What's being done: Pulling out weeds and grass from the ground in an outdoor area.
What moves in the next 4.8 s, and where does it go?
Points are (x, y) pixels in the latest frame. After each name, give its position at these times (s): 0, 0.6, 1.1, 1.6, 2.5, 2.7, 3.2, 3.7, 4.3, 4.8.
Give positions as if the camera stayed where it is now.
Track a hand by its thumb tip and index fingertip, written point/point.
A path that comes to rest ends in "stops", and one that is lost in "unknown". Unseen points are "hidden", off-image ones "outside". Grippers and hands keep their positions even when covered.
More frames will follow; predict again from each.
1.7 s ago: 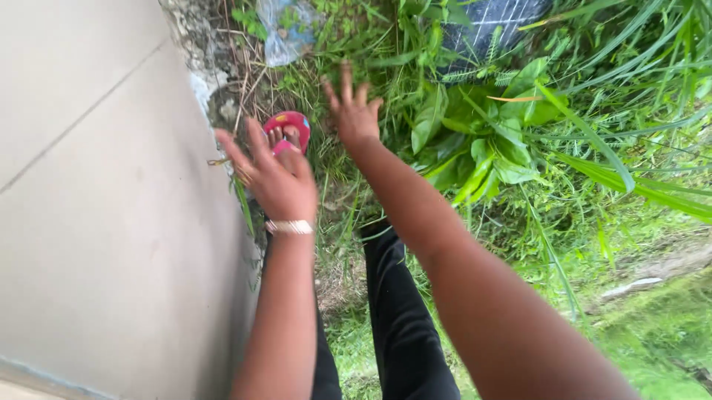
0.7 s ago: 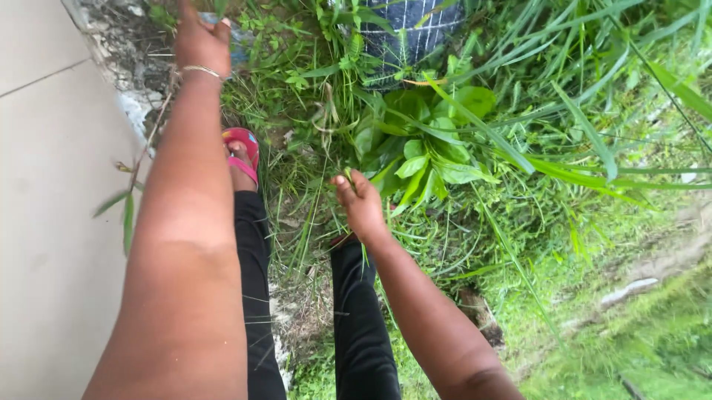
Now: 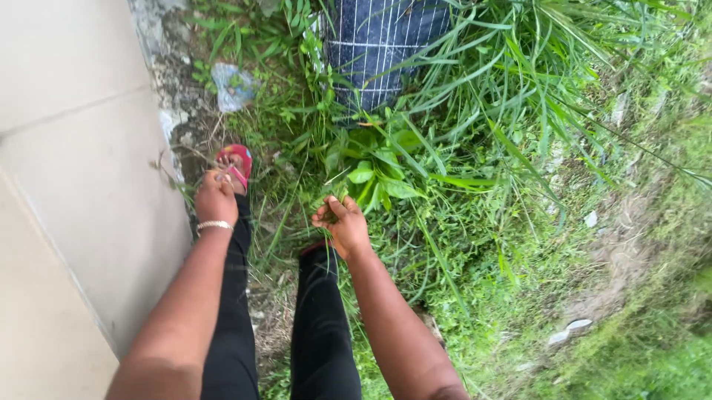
long-stemmed weed bunch: (200, 167) (239, 219) (287, 296) outside outside outside hidden hidden hidden hidden
small handful of grass blades: (329, 211) (364, 248) hidden hidden hidden hidden hidden hidden hidden hidden
left hand: (224, 180)/(220, 173) (285, 207)/(288, 206) (329, 312)/(339, 295) (417, 344)/(395, 300) outside outside outside outside outside outside
right hand: (333, 199)/(327, 202) (372, 235)/(359, 239) (308, 246)/(293, 246) outside (311, 105)/(323, 77) (249, 79)/(257, 57) outside outside outside outside

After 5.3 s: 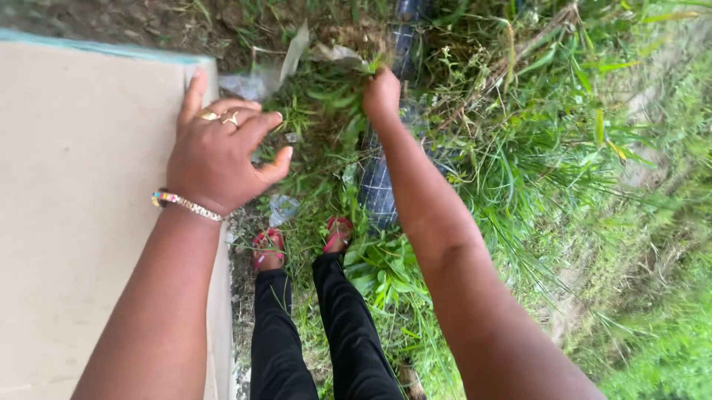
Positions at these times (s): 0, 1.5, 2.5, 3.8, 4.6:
small weed tuft with soil: hidden (336, 172) (440, 116) hidden hidden
spiky light green weed: (291, 114) (291, 114) (291, 114) (347, 95) hidden
left hand: (285, 147)/(272, 123) (280, 161)/(275, 136) (277, 144)/(271, 123) (283, 145)/(277, 120) (288, 149)/(284, 126)
right hand: (371, 74)/(373, 60) (336, 170)/(336, 170) (427, 112)/(442, 112) (357, 100)/(350, 100) (316, 89)/(344, 101)

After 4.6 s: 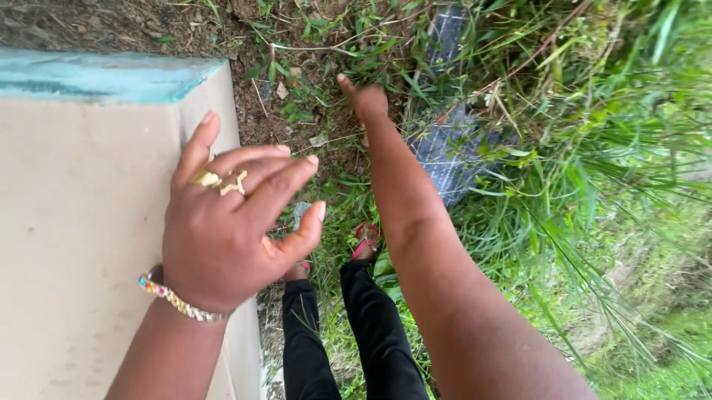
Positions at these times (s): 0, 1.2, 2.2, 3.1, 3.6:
handful of short weeds: (306, 94) (318, 87) (370, 65) (344, 152) (299, 47)
right hand: (341, 80)/(373, 91) (294, 95)/(300, 99) (346, 77)/(347, 84) (305, 172)/(304, 167) (264, 55)/(273, 46)

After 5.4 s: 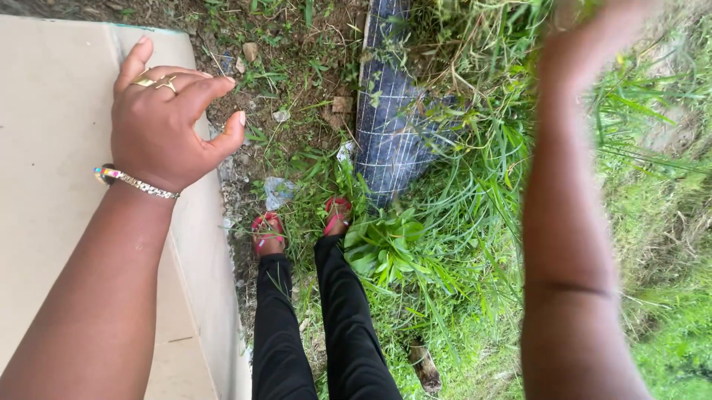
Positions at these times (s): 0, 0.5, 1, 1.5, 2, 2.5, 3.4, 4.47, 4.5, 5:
handful of small green weeds: (289, 80) (289, 80) (276, 71) outside outside hidden hidden hidden hidden hidden
left hand: (229, 113)/(223, 100) (235, 122)/(224, 102) (246, 129)/(239, 104) (250, 125)/(241, 104) (238, 127)/(229, 104) (236, 126)/(225, 100) outside outside outside outside
right hand: (561, 16)/(611, 5) (273, 97)/(294, 79) (281, 85)/(279, 84) outside outside (424, 49)/(425, 36) (309, 54)/(331, 54) outside outside outside

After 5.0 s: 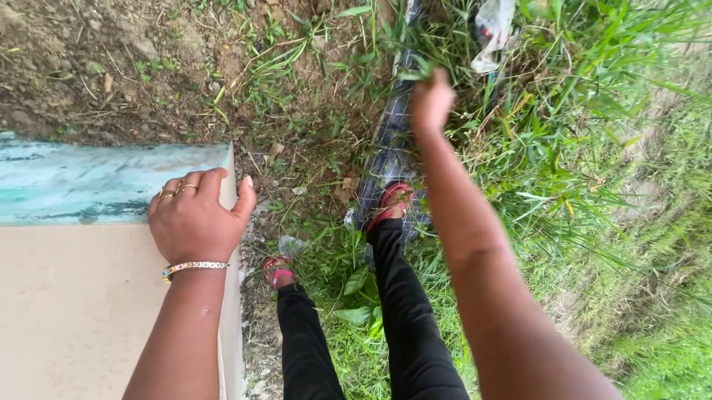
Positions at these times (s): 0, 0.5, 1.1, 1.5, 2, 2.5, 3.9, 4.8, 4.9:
thin grass tuft: (276, 61) (276, 61) (335, 23) (455, 8) hidden hidden hidden hidden hidden
grass tuft with roots: hidden hidden hidden hidden hidden hidden (371, 57) (368, 117) (390, 122)
left hand: (244, 178)/(223, 175) (235, 184)/(219, 186) (227, 186)/(214, 187) (223, 187)/(215, 188) (217, 198)/(210, 195) (220, 186)/(211, 190) (218, 188)/(213, 200) stops
right hand: (427, 81)/(426, 72) (320, 50)/(283, 22) (351, 32)/outside (458, 2)/(460, 7) (487, 110)/(526, 60) (436, 99)/(445, 82) (377, 77)/(373, 61) (379, 116)/(373, 113) (402, 114)/(396, 109)

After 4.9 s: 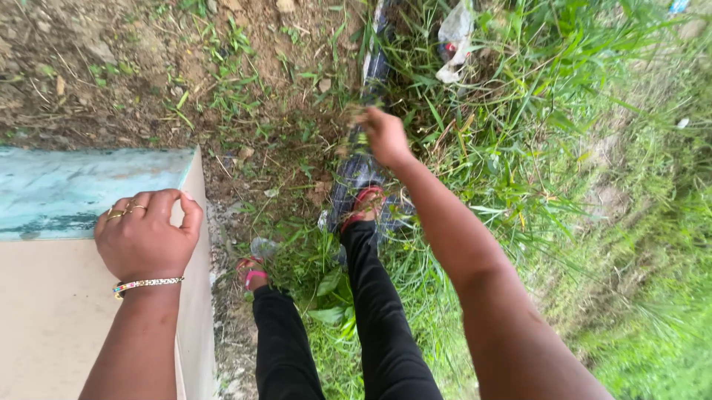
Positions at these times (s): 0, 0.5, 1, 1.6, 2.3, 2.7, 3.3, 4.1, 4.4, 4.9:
small grass sprigs: hidden hidden (235, 36) (243, 121) (255, 117) (487, 62) hidden hidden hidden hidden
wispy grass stalks: hidden hidden hidden hidden hidden (287, 109) (348, 99) (359, 31) (363, 17) (319, 209)
right hand: (370, 120)/(364, 115) (379, 113)/(389, 102) (222, 55)/(241, 17) (244, 133)/(245, 132) (266, 131)/(271, 134) (394, 109)/(409, 100) (366, 97)/(367, 104) (359, 36)/(356, 46) (364, 37)/(365, 37) (320, 193)/(327, 192)

